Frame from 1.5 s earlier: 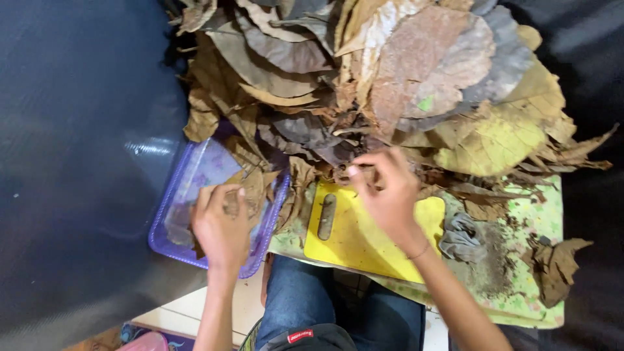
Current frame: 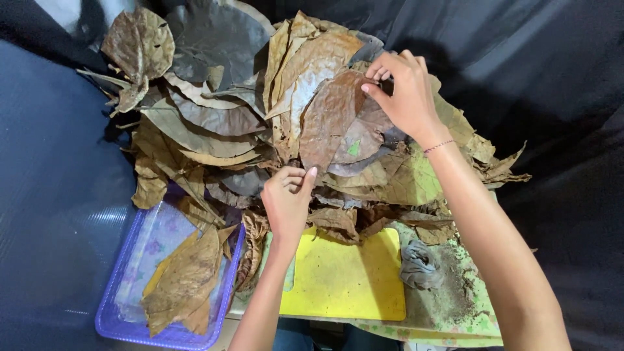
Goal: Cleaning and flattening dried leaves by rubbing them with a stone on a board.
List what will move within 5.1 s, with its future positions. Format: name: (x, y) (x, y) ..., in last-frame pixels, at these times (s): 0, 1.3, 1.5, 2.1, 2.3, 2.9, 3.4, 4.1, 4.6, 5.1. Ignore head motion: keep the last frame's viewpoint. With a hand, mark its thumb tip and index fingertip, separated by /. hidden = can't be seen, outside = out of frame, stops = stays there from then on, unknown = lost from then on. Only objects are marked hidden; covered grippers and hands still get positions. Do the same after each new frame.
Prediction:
reddish-brown half leaf: (330, 117) (345, 147) (360, 162) (360, 268) (364, 269) (367, 270) (360, 276) stops
crumpled grey cloth: (421, 265) (421, 265) (421, 265) (421, 265) (418, 263) (349, 277) (385, 256) (394, 252) (410, 250) (424, 255)
left hand: (313, 173)/(309, 180) (297, 192)/(268, 198) (298, 204)/(273, 209) (323, 289)/(322, 286) (325, 297)/(326, 295) (326, 300)/(326, 300) (324, 301)/(327, 300) (323, 301)/(325, 299) (323, 301)/(324, 299) (327, 320)/(325, 299)
right hand: (367, 89)/(371, 80) (405, 131)/(414, 122) (419, 158)/(424, 156) (398, 264)/(406, 259) (409, 268)/(418, 247) (350, 289)/(350, 270) (385, 266)/(388, 250) (392, 260)/(396, 243) (409, 256)/(411, 240) (411, 260)/(428, 237)

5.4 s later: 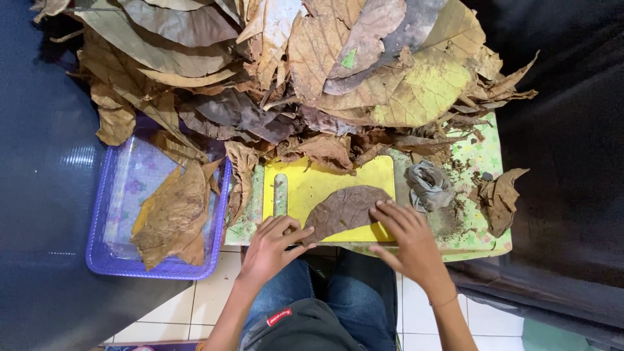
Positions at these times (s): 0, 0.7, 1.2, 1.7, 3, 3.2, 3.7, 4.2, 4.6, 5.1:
reddish-brown half leaf: (347, 209) (345, 221) (353, 214) (342, 216) (337, 210) (335, 211) (354, 217) (353, 218) (350, 217) (358, 217)
crumpled grey cloth: (429, 185) (429, 185) (429, 185) (436, 184) (369, 211) (368, 209) (314, 200) (356, 212) (363, 208) (331, 205)
left hand: (310, 243)/(311, 234) (296, 202)/(296, 217) (311, 196)/(302, 192) (439, 211)/(453, 177) (377, 224)/(378, 201) (375, 223)/(375, 204) (323, 213)/(320, 192) (362, 225)/(365, 208) (370, 222)/(374, 199) (339, 217)/(340, 198)
right hand: (367, 247)/(368, 211) (391, 210)/(395, 201) (399, 194)/(410, 188) (453, 200)/(453, 189) (392, 216)/(389, 187) stops

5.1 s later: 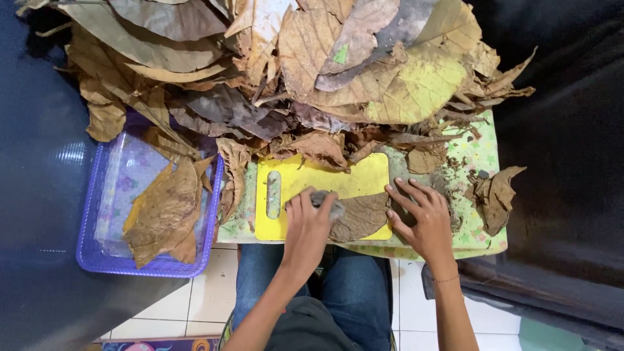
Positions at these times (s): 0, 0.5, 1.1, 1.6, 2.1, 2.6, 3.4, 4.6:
reddish-brown half leaf: (353, 216) (350, 216) (339, 219) (341, 224) (336, 234) (244, 206) (153, 211) (164, 209)
crumpled grey cloth: (326, 204) (352, 211) (272, 185) (260, 193) stops
tan veined half leaf: (306, 52) (306, 52) (306, 52) (306, 52) (306, 52) (306, 52) (306, 52) (312, 25)
left hand: (333, 216)/(334, 197) (351, 222)/(363, 204) (284, 197)/(276, 174) (314, 241)/(312, 214) (293, 252)/(297, 241) (203, 234)/(197, 234) (142, 245)/(117, 238) (274, 91)/(275, 93)
right hand: (386, 211)/(384, 188) (388, 211)/(385, 189) (387, 210)/(384, 189) (370, 245)/(377, 203) (367, 252)/(359, 243) (280, 191)/(281, 183) (180, 191)/(187, 185) outside

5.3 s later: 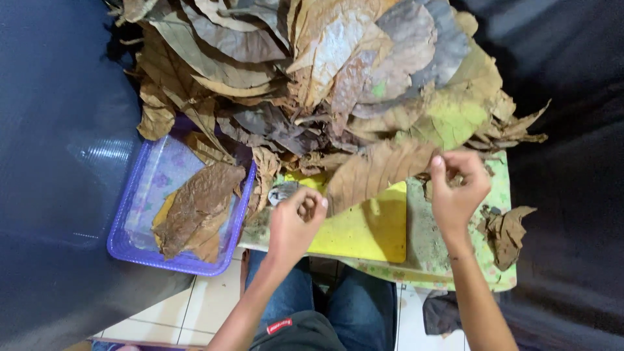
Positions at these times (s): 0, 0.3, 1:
tan veined half leaf: (378, 171) (371, 213) (367, 211)
left hand: (322, 202)/(319, 207) (324, 227)/(321, 234) (326, 235)/(326, 230)
right hand: (439, 156)/(438, 158) (419, 210)/(421, 208) (412, 211)/(418, 204)

